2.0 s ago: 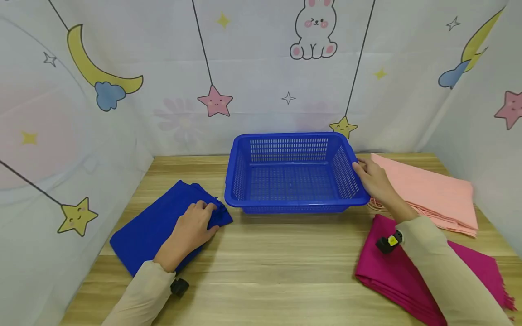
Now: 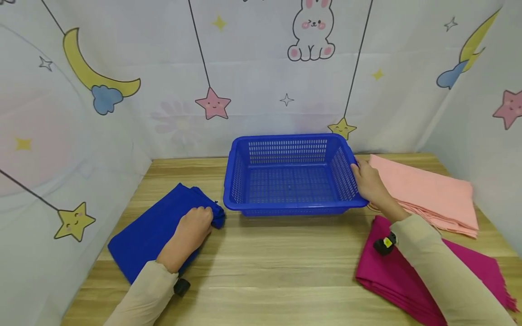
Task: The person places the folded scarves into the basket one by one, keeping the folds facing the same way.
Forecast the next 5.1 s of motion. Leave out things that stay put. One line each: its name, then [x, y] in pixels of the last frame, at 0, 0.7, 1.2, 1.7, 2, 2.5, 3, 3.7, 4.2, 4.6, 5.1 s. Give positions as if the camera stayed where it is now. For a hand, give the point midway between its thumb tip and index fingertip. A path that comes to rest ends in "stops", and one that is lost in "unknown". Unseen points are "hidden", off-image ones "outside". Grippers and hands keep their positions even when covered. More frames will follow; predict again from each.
folded blue scarf: [162, 232] [165, 235] [167, 237] [169, 238] [170, 239] [171, 244] [173, 248] [173, 253] [173, 255] [175, 257] [178, 260]
left hand: [203, 221] [203, 226] [204, 231] [205, 235] [206, 239] [209, 245] [210, 251] [211, 259] [211, 264] [213, 270] [214, 275]

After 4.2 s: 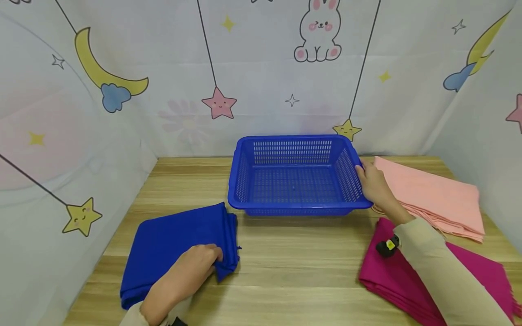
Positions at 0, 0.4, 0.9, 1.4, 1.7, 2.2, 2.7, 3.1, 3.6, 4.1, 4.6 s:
folded blue scarf: [178, 252] [179, 254] [182, 257] [188, 259] [192, 260] [197, 262] [203, 263] [207, 263] [214, 264] [221, 264] [230, 264]
left hand: [215, 262] [216, 267] [218, 273] [224, 279] [228, 280] [234, 280] [240, 282] [245, 282] [252, 282] [259, 282] [269, 284]

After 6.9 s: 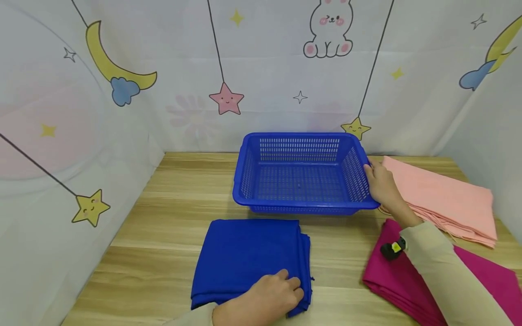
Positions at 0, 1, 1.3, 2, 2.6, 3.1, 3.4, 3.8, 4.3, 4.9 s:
folded blue scarf: [252, 264] [261, 265] [263, 266] [269, 268] [276, 270] [281, 271] [283, 271] [284, 272] [288, 272] [292, 274]
left hand: [293, 294] [304, 304] [305, 305] [312, 312] [319, 315] [325, 318] [327, 319] [329, 319] [334, 324] outside

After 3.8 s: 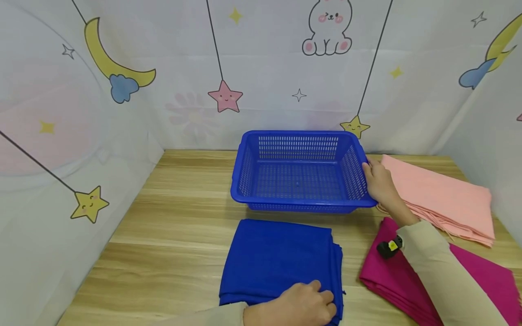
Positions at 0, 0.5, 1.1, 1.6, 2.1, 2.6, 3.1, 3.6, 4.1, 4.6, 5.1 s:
folded blue scarf: [282, 269] [286, 270] [290, 271] stops
left hand: [326, 316] [331, 321] [336, 325] [339, 325] [338, 320] [333, 323] [321, 305] [296, 269] [271, 244] [251, 229] [246, 229]
right hand: [358, 158] [358, 158] [358, 158] [358, 158] [358, 158] [358, 159] [364, 164] [377, 182] [366, 216] [349, 237] [343, 245]

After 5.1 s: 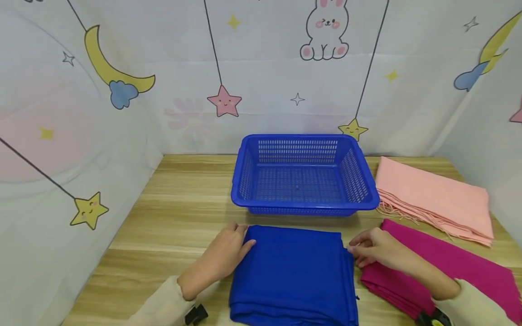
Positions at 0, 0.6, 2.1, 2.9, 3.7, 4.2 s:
left hand: [247, 232] [246, 240] [245, 255] stops
right hand: [344, 247] [335, 249] [332, 254] [332, 261] stops

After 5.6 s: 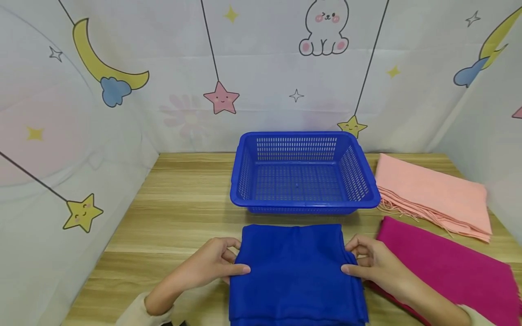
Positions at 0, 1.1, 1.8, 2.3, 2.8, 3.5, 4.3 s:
folded blue scarf: [295, 274] [299, 269] [300, 257] [302, 244] [303, 231] [306, 212] [310, 191]
left hand: [246, 261] [244, 253] [241, 243] [241, 227] [240, 211] [245, 193] [249, 172]
right hand: [337, 257] [346, 244] [350, 230] [351, 218] [350, 205] [351, 190] [352, 168]

